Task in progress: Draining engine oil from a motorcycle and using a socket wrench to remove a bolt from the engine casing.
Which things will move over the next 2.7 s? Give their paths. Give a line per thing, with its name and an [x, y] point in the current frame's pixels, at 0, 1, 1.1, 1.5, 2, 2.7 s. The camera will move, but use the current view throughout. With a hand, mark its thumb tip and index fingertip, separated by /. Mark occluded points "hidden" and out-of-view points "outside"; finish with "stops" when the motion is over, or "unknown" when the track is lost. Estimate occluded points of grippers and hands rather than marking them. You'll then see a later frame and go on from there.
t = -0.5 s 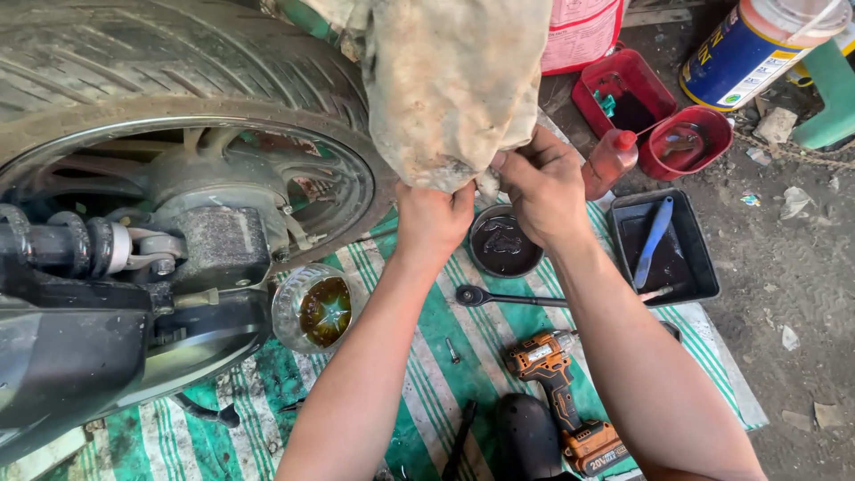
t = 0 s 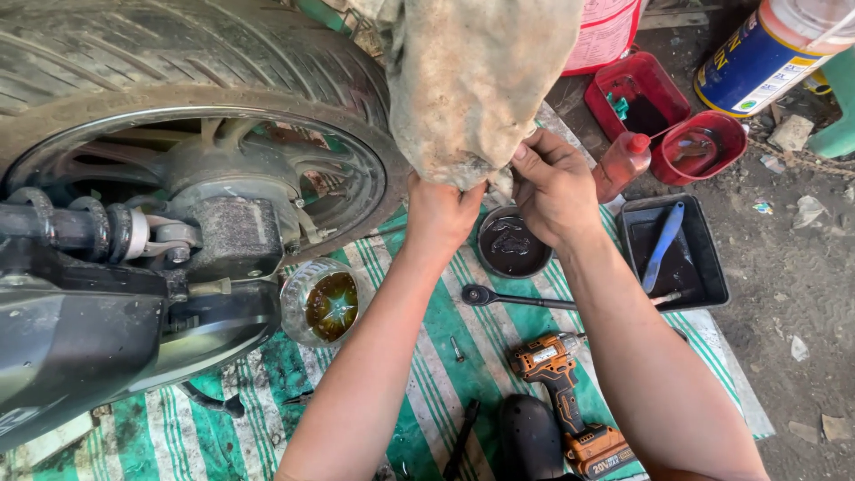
dirty beige rag: [474, 77] [479, 59] stops
left hand: [489, 165]/[459, 127] [491, 161]/[462, 124] [495, 168]/[464, 128] [491, 185]/[468, 135] [491, 161]/[473, 125] [493, 173]/[476, 168]
right hand: [508, 145]/[510, 147] [505, 160]/[512, 150] [505, 159]/[511, 149] [500, 173]/[512, 153] [502, 168]/[509, 158] [507, 166]/[516, 146]

